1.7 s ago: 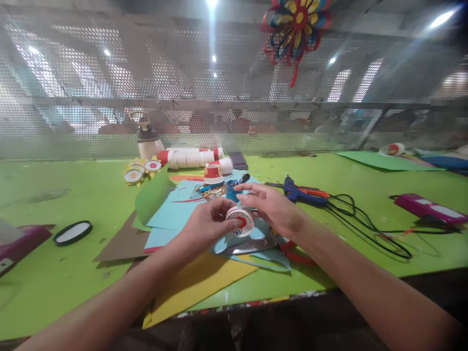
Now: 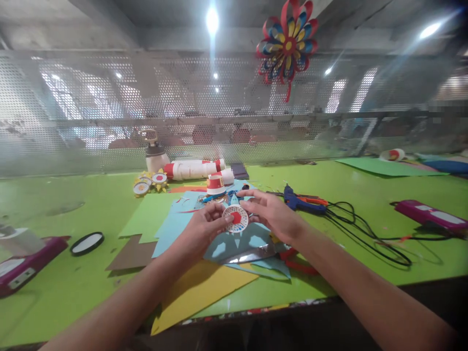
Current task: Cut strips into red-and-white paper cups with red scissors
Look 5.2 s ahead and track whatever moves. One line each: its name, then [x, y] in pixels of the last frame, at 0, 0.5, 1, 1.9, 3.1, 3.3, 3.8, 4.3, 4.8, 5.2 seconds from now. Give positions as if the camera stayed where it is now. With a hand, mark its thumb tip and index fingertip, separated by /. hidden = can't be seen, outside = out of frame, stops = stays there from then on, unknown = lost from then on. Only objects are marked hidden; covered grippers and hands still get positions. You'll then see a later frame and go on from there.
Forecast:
red-and-white paper cup flower with blue petals: [235, 218] [237, 219] [227, 210] [228, 208] [230, 208] [231, 208] [229, 206] [226, 205] [233, 212] [234, 206]
left hand: [235, 216]/[228, 212] [238, 218]/[234, 214] [228, 208]/[223, 207] [224, 204]/[225, 209] [223, 203]/[225, 212] [225, 205]/[224, 215] [222, 201]/[225, 211] [220, 201]/[223, 208] [225, 204]/[229, 211] [229, 216]/[226, 228]
right hand: [240, 203]/[238, 197] [241, 204]/[237, 197] [241, 194]/[236, 206] [230, 213]/[229, 218] [228, 224]/[225, 215] [226, 225]/[225, 217] [223, 220]/[225, 205] [240, 199]/[237, 193] [237, 205]/[235, 201] [240, 201]/[238, 197]

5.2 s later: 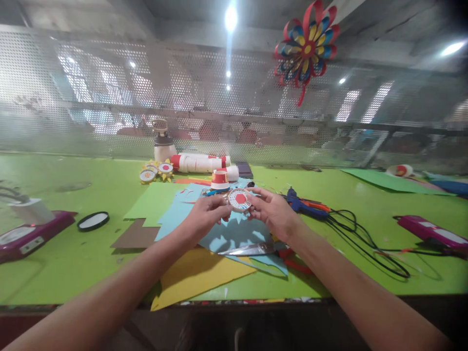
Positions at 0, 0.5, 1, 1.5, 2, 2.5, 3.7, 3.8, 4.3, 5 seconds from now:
red-and-white paper cup flower with blue petals: [240, 200] [241, 199] [239, 200] [242, 197] [236, 205] [233, 200] [230, 195] stops
left hand: [235, 209]/[231, 220] [234, 208]/[234, 214] [232, 209]/[232, 212] [221, 201]/[223, 207] [234, 202]/[239, 204] [231, 199]/[234, 203] [229, 196]/[227, 195] [230, 197]/[225, 196] [236, 199]/[225, 195] [235, 200]/[229, 194]
right hand: [246, 195]/[244, 192] [246, 195]/[243, 191] [245, 197]/[243, 194] [247, 194]/[246, 192] [240, 199]/[241, 194] [233, 216]/[237, 187] [228, 215]/[229, 220] [229, 215]/[229, 219] [232, 215]/[231, 219] [255, 193]/[252, 201]

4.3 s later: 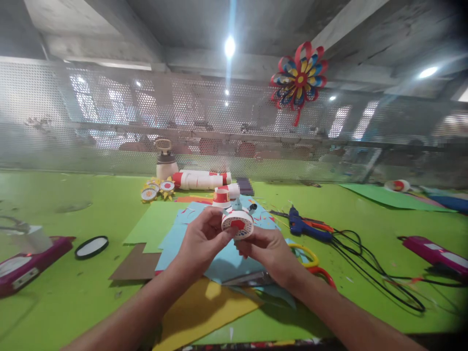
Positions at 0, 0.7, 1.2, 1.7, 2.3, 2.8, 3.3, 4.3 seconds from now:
red-and-white paper cup flower with blue petals: [238, 223] [236, 224] [250, 239] [241, 225] [243, 230] [246, 228] [249, 232] [246, 232]
left hand: [241, 229]/[231, 224] [240, 228]/[233, 220] [250, 245]/[244, 235] [240, 233]/[235, 224] [241, 240]/[242, 218] [246, 240]/[251, 224] [241, 238]/[247, 210] [244, 245]/[250, 216]
right hand: [237, 245]/[236, 249] [259, 219]/[257, 228] [258, 225]/[258, 230] [262, 230]/[262, 227] [261, 238]/[255, 232] [264, 231]/[256, 227] [263, 232]/[259, 223] [247, 253]/[251, 220]

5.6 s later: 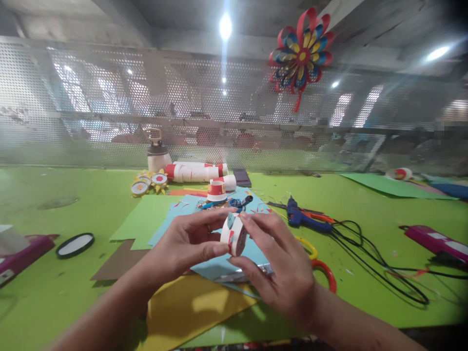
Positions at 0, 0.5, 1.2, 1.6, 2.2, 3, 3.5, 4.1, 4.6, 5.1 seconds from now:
left hand: [228, 249]/[239, 210] [221, 253]/[239, 216] [223, 258]/[241, 221] [213, 236]/[231, 211] [217, 226]/[238, 219] [232, 235]/[241, 226] [231, 236]/[234, 224] [227, 232]/[232, 228] [227, 227]/[232, 227] [231, 228]/[235, 223]
right hand: [237, 258]/[241, 218] [255, 253]/[255, 224] [253, 266]/[244, 242] [251, 229]/[242, 222] [242, 235]/[239, 239] [233, 242]/[239, 241] [233, 244]/[239, 244] [231, 244]/[235, 241] [231, 241]/[234, 237] [243, 229]/[239, 227]

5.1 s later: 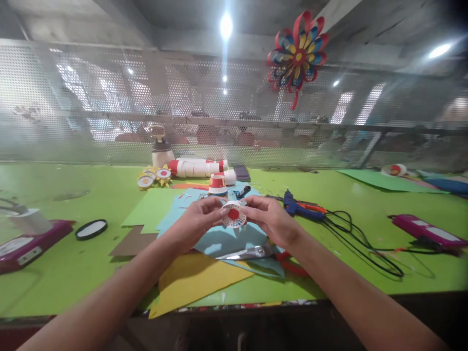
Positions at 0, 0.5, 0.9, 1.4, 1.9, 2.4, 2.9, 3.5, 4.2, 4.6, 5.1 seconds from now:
red-and-white paper cup flower with blue petals: [234, 214] [236, 216] [237, 214] [239, 214] [239, 211] [230, 203] stops
left hand: [230, 210]/[234, 207] [234, 215]/[235, 207] [236, 218]/[234, 206] [237, 220]/[238, 209] [234, 217]/[233, 205] [224, 201]/[225, 201] stops
right hand: [240, 210]/[238, 209] [243, 202]/[239, 209] [244, 205]/[242, 209] [252, 205]/[246, 206] [262, 187]/[249, 205] [242, 201]/[240, 208] [232, 218]/[235, 223] [230, 220]/[234, 225] [230, 219]/[234, 228] stops

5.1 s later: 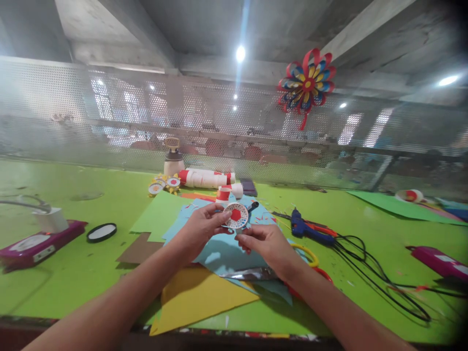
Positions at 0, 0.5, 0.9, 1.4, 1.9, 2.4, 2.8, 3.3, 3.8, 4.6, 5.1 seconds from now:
red-and-white paper cup flower with blue petals: [236, 215] [237, 217] [238, 218] [233, 213] [238, 222] [239, 225] [238, 222] [238, 226] [242, 226] [245, 224] [248, 221]
left hand: [234, 212]/[234, 214] [235, 214]/[236, 217] [235, 214]/[235, 217] [231, 211]/[233, 213] [235, 217]/[239, 221] [236, 220]/[237, 227] [233, 216]/[237, 223] [233, 219]/[238, 224] [239, 227]/[245, 221] [241, 238]/[240, 203] [233, 240]/[242, 200]
right hand: [236, 237]/[240, 247] [238, 236]/[241, 245] [237, 238]/[240, 245] [246, 222]/[244, 236] [245, 226]/[247, 242] [241, 239]/[250, 247] [243, 238]/[250, 246] [254, 214]/[251, 228] [250, 220]/[251, 235] [254, 217]/[249, 233] [257, 213]/[250, 227]

